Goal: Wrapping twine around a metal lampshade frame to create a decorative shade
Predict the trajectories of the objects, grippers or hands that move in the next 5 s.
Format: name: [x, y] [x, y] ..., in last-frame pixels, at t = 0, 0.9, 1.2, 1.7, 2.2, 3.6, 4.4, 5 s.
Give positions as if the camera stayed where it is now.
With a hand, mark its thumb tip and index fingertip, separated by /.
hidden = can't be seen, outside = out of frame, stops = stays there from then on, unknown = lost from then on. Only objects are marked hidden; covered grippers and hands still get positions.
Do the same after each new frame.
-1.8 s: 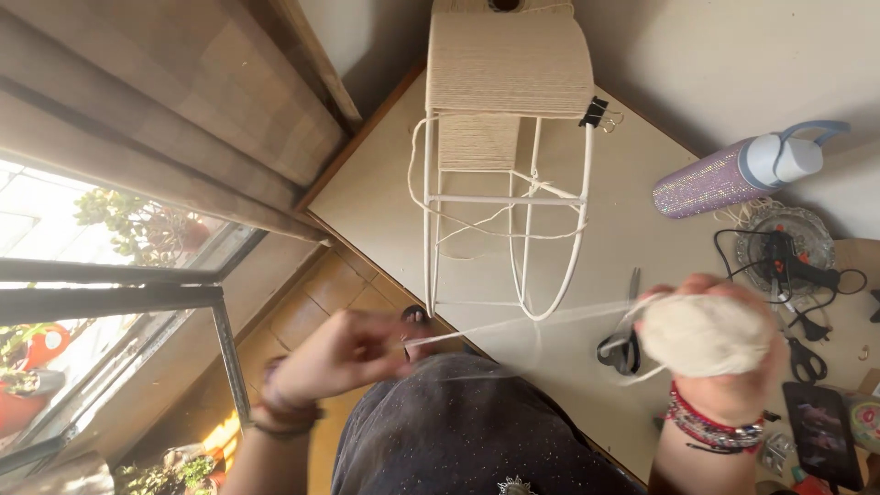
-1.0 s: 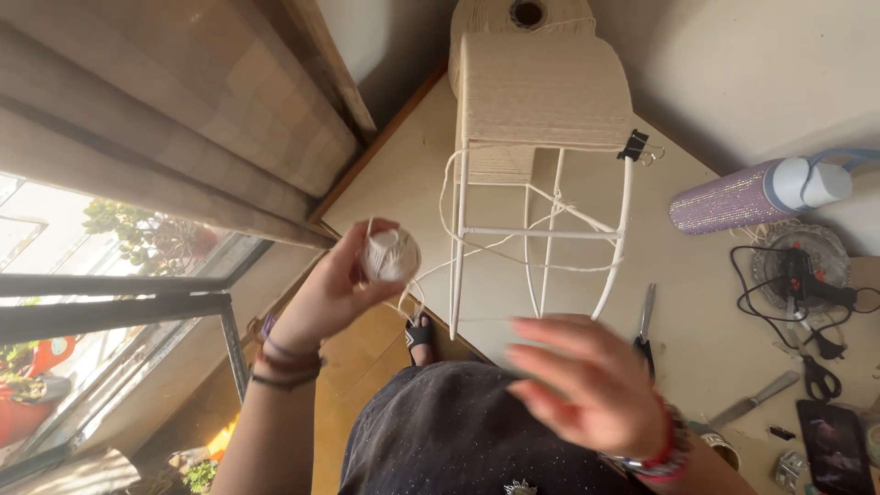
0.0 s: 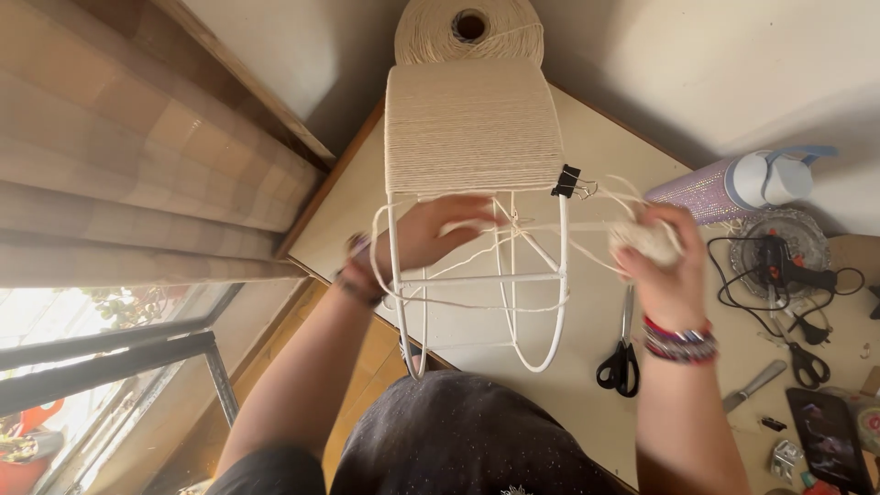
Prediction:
small ball of cream twine: [646, 243] [703, 337] [658, 312] [664, 373] [593, 420] [535, 412] [571, 375] [555, 393]
left hand: [481, 229]/[501, 217] [442, 476]/[438, 464] outside [557, 468]/[554, 433] [604, 448]/[598, 372] [501, 401]/[540, 364] [552, 452]/[549, 354] [565, 431]/[528, 381]
right hand: [617, 249]/[647, 218] [666, 328]/[704, 309] [632, 305]/[661, 293] [723, 352]/[633, 318] [646, 394]/[646, 374] [568, 420]/[582, 411] [596, 411]/[605, 384] [589, 397]/[600, 390]

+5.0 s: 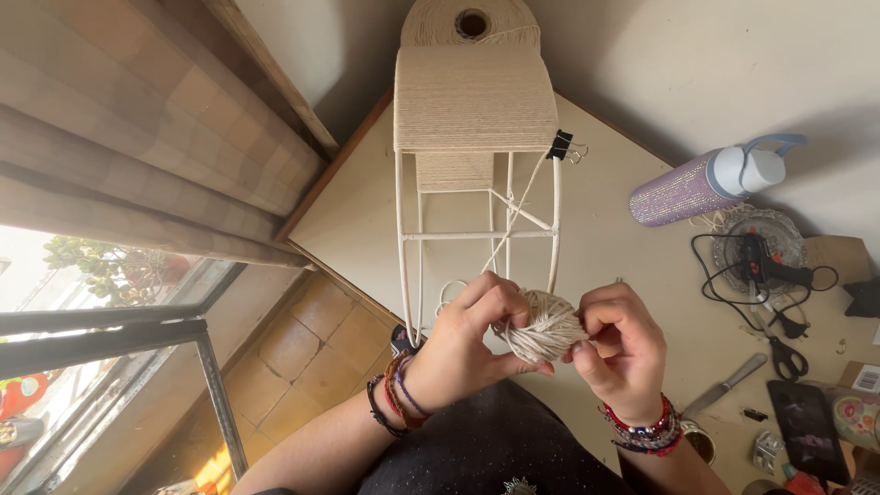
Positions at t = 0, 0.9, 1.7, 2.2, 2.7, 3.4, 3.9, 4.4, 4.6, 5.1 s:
metal lampshade frame partly wrapped in twine: [476, 179] [476, 179] [476, 179] [476, 179] [476, 179] [474, 200] [472, 211] stops
small ball of cream twine: [545, 326] [543, 311] [672, 261] [670, 245] [559, 269] [562, 245] stops
black binder clip: [561, 146] [561, 146] [561, 146] [561, 146] [561, 146] [561, 146] [561, 254] hidden hidden hidden
left hand: [553, 371]/[520, 325] [533, 340]/[532, 285] [481, 304]/[497, 308] [477, 337]/[474, 358] [490, 306]/[525, 298] [452, 268]/[465, 278] [411, 274]/[420, 286] [408, 282]/[420, 295] [405, 284]/[416, 298] [402, 288]/[411, 297]
right hand: [576, 338]/[587, 337] [580, 334]/[589, 323] [683, 293]/[694, 275] [682, 278]/[700, 268] [564, 275]/[569, 275] [537, 291]/[524, 297] [585, 255]/[553, 290] [548, 281]/[539, 281] [536, 280]/[537, 281] [546, 307]/[521, 313]

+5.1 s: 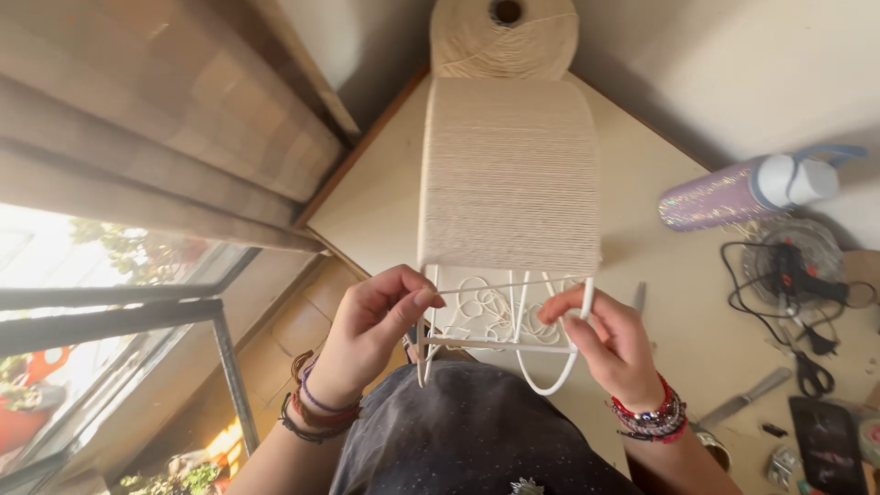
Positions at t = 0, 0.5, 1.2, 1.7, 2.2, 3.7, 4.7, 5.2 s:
left hand: [429, 294]/[437, 303] [406, 267]/[404, 269] [486, 221]/[505, 230] [426, 283]/[410, 285] [448, 304]/[456, 344] [380, 260]/[391, 270] [368, 257]/[364, 287] [390, 240]/[381, 217]
right hand: [578, 320]/[549, 323] [562, 320]/[553, 345] [550, 337]/[516, 298] [627, 287]/[617, 304] [510, 335]/[515, 325] [556, 309]/[539, 325] [553, 318]/[500, 283] [550, 310]/[506, 291]

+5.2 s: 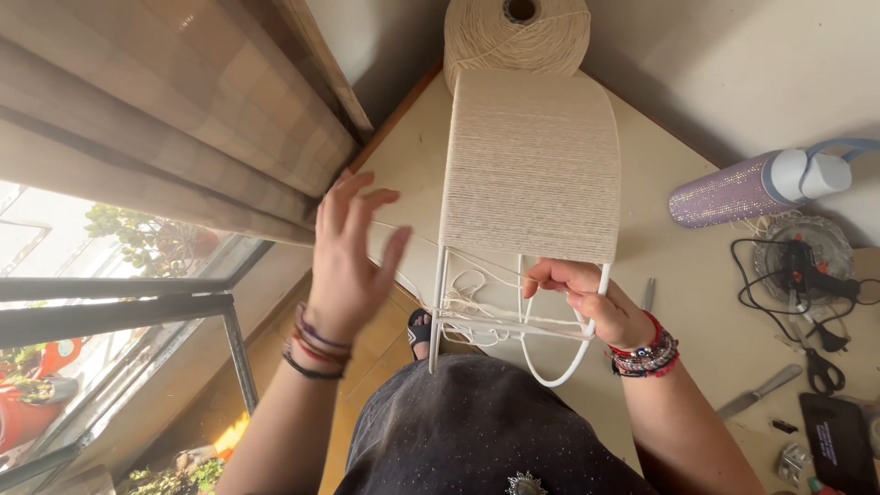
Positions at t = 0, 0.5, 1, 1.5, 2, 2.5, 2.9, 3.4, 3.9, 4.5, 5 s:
metal lampshade frame partly wrapped in twine: [529, 216] [525, 222] [527, 218] [525, 223] [526, 222] [521, 220] [523, 223] [524, 219] [526, 216] [532, 203] [531, 198]
left hand: [412, 231]/[403, 209] [525, 335]/[518, 335] [461, 265]/[459, 245] [343, 213]/[355, 226] [564, 325]/[550, 324] [576, 329]/[573, 319] [528, 322]/[528, 292] [518, 326]/[506, 288] [590, 355]/[591, 345] [546, 340]/[552, 315] [410, 312]/[409, 308]
right hand: [567, 302]/[522, 284] [559, 301]/[521, 291] [569, 299]/[527, 297] [568, 300]/[530, 300] [563, 297]/[555, 315] [572, 297]/[533, 296] [568, 300]/[538, 305] [564, 298]/[535, 287] [559, 289]/[559, 302] [569, 273]/[548, 281] [578, 270]/[546, 263]

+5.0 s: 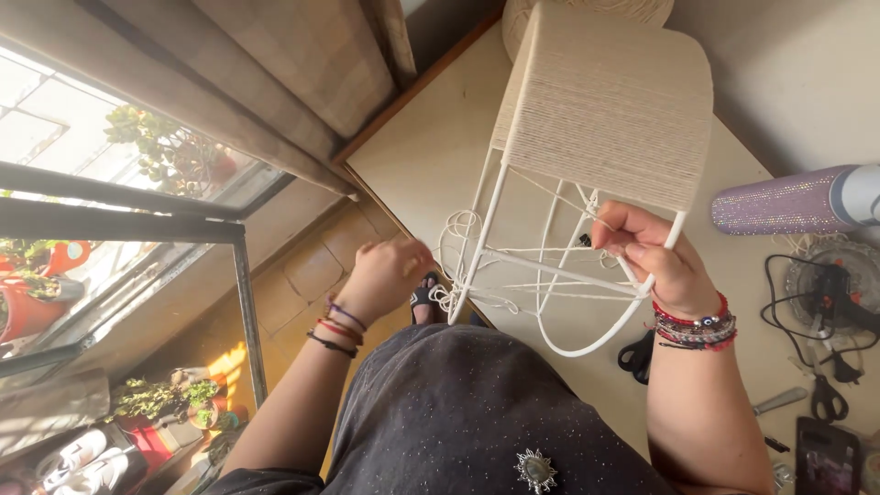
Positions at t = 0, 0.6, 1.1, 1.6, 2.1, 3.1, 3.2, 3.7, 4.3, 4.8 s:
metal lampshade frame partly wrapped in twine: [591, 165] [598, 163] [622, 159] [614, 161] [588, 171] [577, 190] [574, 193] [588, 184] stops
left hand: [433, 266]/[433, 262] [432, 258]/[438, 263] [419, 263]/[419, 259] [332, 118]/[353, 129] [608, 331]/[572, 321] [402, 200]/[369, 181] [443, 194]/[416, 174] [496, 234]/[476, 229] [532, 271]/[548, 287] [455, 242]/[466, 258]
right hand: [628, 249]/[592, 237] [625, 252]/[594, 242] [633, 248]/[612, 237] [631, 256]/[615, 245] [621, 247]/[624, 256] [614, 275]/[601, 266] [612, 279]/[599, 267] [705, 255]/[684, 261] [533, 301]/[528, 294] [664, 308]/[677, 311]

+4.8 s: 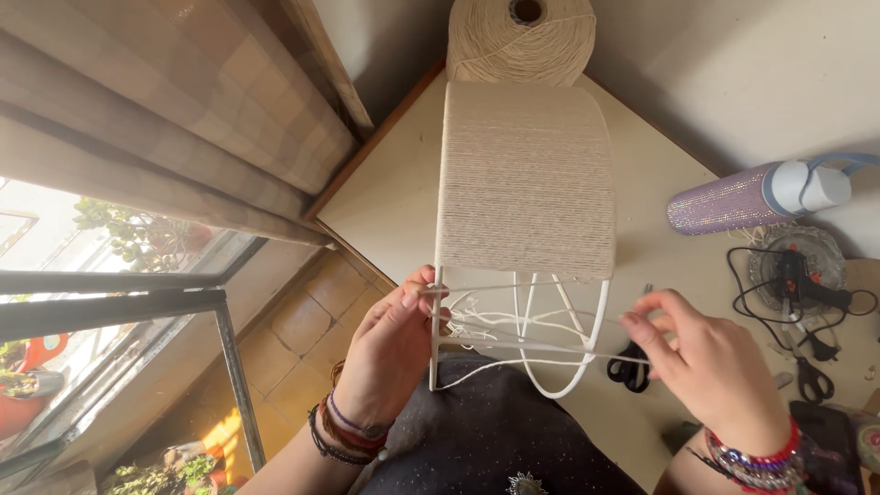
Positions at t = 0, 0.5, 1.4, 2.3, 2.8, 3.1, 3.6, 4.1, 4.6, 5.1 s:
metal lampshade frame partly wrapped in twine: [527, 230] [525, 230] [525, 233] [516, 234] [519, 235] [512, 238] [509, 247] [535, 244] [536, 241] [528, 228]
left hand: [414, 296]/[426, 309] [403, 256]/[413, 263] [295, 166]/[308, 181] [589, 395]/[564, 362] [459, 324]/[470, 343] [320, 218]/[305, 230] [443, 309]/[414, 304] [443, 278]/[416, 276] [439, 283]/[463, 308] [428, 284]/[436, 310]
right hand: [625, 325]/[640, 325] [575, 307]/[573, 288] [565, 318]/[527, 285] [567, 310]/[562, 318] [571, 318]/[568, 323] [559, 323]/[555, 318] [563, 332]/[578, 339] [610, 331]/[585, 340] [595, 325]/[600, 325] [493, 356]/[481, 336]

